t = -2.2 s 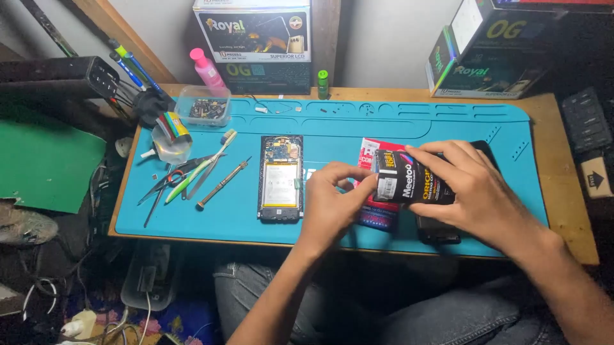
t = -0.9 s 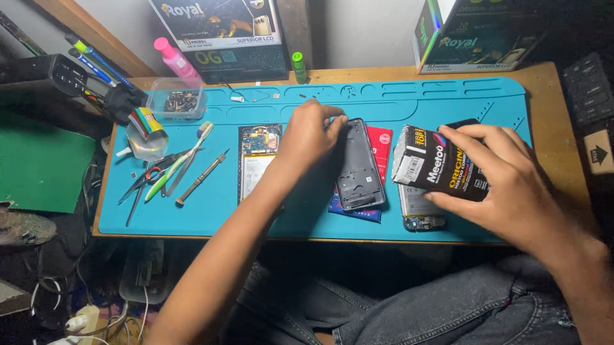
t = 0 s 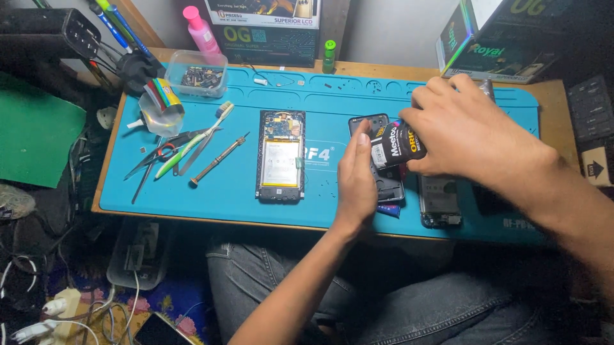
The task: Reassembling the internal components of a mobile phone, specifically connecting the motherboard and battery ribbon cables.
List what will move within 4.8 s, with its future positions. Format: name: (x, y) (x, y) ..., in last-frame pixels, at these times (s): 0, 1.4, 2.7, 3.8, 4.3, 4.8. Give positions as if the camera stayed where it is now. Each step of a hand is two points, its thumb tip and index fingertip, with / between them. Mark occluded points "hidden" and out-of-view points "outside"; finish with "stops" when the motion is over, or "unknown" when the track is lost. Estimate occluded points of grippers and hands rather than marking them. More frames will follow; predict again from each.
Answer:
black Meetoo screen package: (408, 144) (562, 164) (552, 178) stops
opened phone with silver battery and blue motherboard: (281, 156) (281, 156) (281, 154) (416, 245) (430, 240) (397, 239)
left hand: (361, 136)/(369, 121) (387, 239)/(384, 215) (297, 169)/(253, 135) (379, 200)/(380, 189) (370, 192)/(361, 165) (360, 174)/(364, 157)
right hand: (409, 164)/(415, 121) (545, 161)/(584, 144) (314, 180)/(333, 145) (444, 216)/(434, 212) (462, 217)/(448, 209) (427, 222)/(413, 201)

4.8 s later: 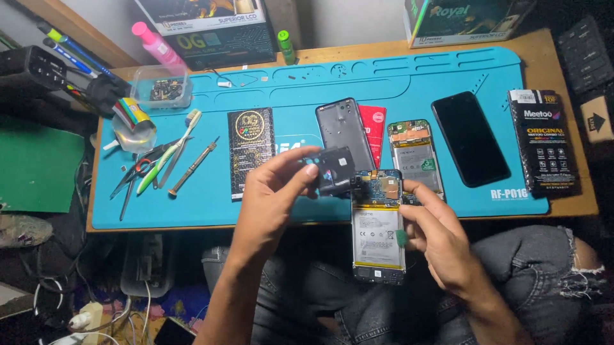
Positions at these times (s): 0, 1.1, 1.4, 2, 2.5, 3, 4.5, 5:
opened phone with silver battery and blue motherboard: (378, 226) (338, 240) (344, 240) (334, 253) (339, 248) (342, 246) (349, 236) (350, 233)
black motherboard cover plate: (333, 170) (340, 199) (345, 198) (334, 211) (338, 209) (339, 208) (349, 195) (351, 190)
left hand: (316, 168)/(322, 150) (317, 199)/(318, 190) (321, 200)/(324, 195) (338, 200)/(341, 191) (339, 189)/(343, 186) (345, 190)/(347, 187) (324, 186)/(332, 187) (337, 194)/(338, 184)
right hand: (403, 207)/(391, 186) (362, 205)/(350, 191) (368, 202)/(355, 190) (347, 217)/(336, 206) (345, 213)/(333, 213) (344, 211)/(331, 214) (361, 199)/(348, 200) (365, 195)/(352, 193)

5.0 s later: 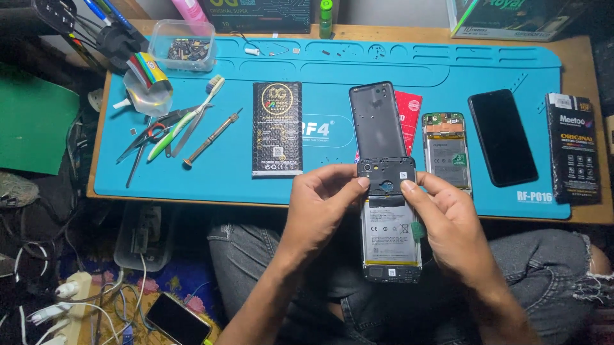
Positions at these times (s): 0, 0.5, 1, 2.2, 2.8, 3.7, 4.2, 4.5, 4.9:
opened phone with silver battery and blue motherboard: (390, 220) (402, 207) (456, 190) (421, 200) (376, 209) (379, 204) (385, 200) stops
black motherboard cover plate: (387, 177) (405, 163) (470, 149) (432, 160) (379, 164) (383, 160) (391, 156) stops
bronze precision screwdriver: (212, 138) (212, 138) (303, 127) (352, 159) (354, 192) (352, 201) (353, 206) stops
left hand: (377, 180)/(375, 170) (234, 141)/(232, 129) (302, 134)/(303, 123) (352, 162)/(354, 160) (349, 202)/(356, 197) (351, 211)/(354, 199) (352, 215)/(354, 204) stops
right hand: (403, 183)/(386, 180) (421, 172)/(415, 171) (487, 162)/(473, 155) (447, 176)/(436, 168) (380, 186)/(378, 184) (377, 187)/(375, 178) (394, 178)/(387, 174) stops

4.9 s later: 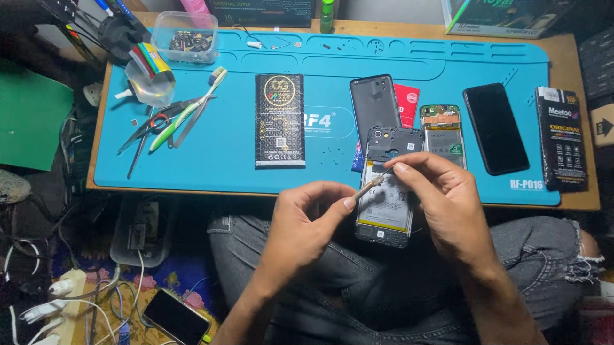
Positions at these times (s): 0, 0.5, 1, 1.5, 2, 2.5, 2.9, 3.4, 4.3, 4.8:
opened phone with silver battery and blue motherboard: (390, 188) (392, 187) (394, 186) (404, 178) (400, 178) (398, 178) (397, 176) (400, 176) (396, 178) (392, 179)
black motherboard cover plate: (395, 146) (400, 144) (400, 144) (413, 141) (408, 143) (404, 145) (403, 144) (405, 145) (411, 138) (401, 137)
bronze precision screwdriver: (359, 194) (360, 193) (356, 188) (347, 182) (346, 180) (349, 183) (352, 180) (356, 178) (367, 171) (366, 177)
left hand: (358, 202)/(360, 193) (357, 203)/(358, 195) (350, 192)/(357, 188) (346, 187)/(350, 179) (346, 183)/(351, 177) (359, 180)/(352, 173) (368, 180)/(356, 146) (370, 173)/(355, 158) (364, 166)/(374, 186) (364, 169)/(379, 187)
right hand: (396, 166)/(389, 163) (401, 165)/(395, 163) (402, 166)/(390, 158) (424, 158)/(415, 139) (415, 163)/(409, 141) (410, 165)/(405, 145) (411, 163)/(403, 142) (412, 164)/(406, 142) (412, 162)/(413, 136) (396, 169)/(391, 164)

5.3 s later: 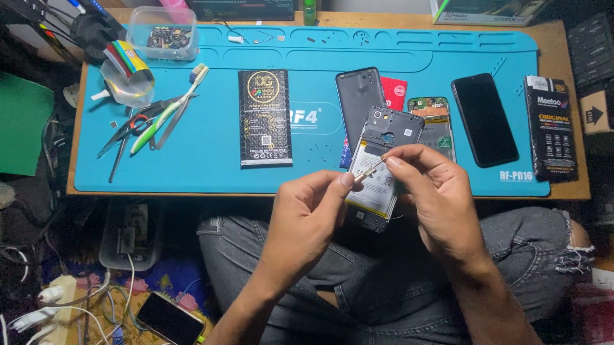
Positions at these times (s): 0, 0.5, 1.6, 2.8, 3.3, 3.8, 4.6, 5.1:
opened phone with silver battery and blue motherboard: (380, 170) (381, 173) (381, 178) (373, 182) (372, 183) (377, 184) stops
black motherboard cover plate: (393, 127) (391, 131) (382, 142) (377, 150) (374, 148) (385, 139) (389, 134) (386, 137)
bronze precision screwdriver: (353, 180) (352, 184) (370, 166) (359, 168) (368, 164) (361, 175) (361, 180) (360, 179)
left hand: (350, 177)/(364, 191) (352, 179)/(364, 196) (371, 169)/(376, 173) (379, 169)/(358, 150) (367, 159)/(352, 185) (360, 171)/(368, 187) (363, 178)/(364, 186) (360, 180)/(362, 191)
right hand: (391, 160)/(387, 161) (392, 162)/(386, 163) (395, 167)/(396, 130) (386, 171)/(389, 136) (385, 172)/(387, 135) (393, 165)/(387, 162) (390, 167)/(387, 168) (389, 169)/(385, 167)

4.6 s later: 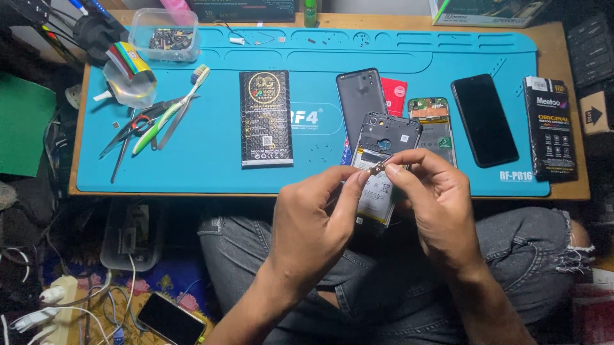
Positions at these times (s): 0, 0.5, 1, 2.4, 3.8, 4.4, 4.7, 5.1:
bronze precision screwdriver: (361, 178) (360, 178) (361, 180) (361, 186) (368, 185) (377, 181) (376, 180) (355, 180)
left hand: (363, 176)/(365, 185) (360, 178)/(363, 189) (360, 181)/(364, 191) (360, 186)/(365, 194) (382, 184)/(369, 174) (382, 184)/(366, 200) (378, 183)/(366, 202) (353, 179)/(362, 185)
right hand: (390, 166)/(387, 168) (389, 168)/(386, 166) (388, 171)/(389, 168) (401, 165)/(395, 167) (390, 174)/(394, 131) (390, 175)/(390, 132) (388, 174)/(387, 132) (404, 162)/(396, 141)

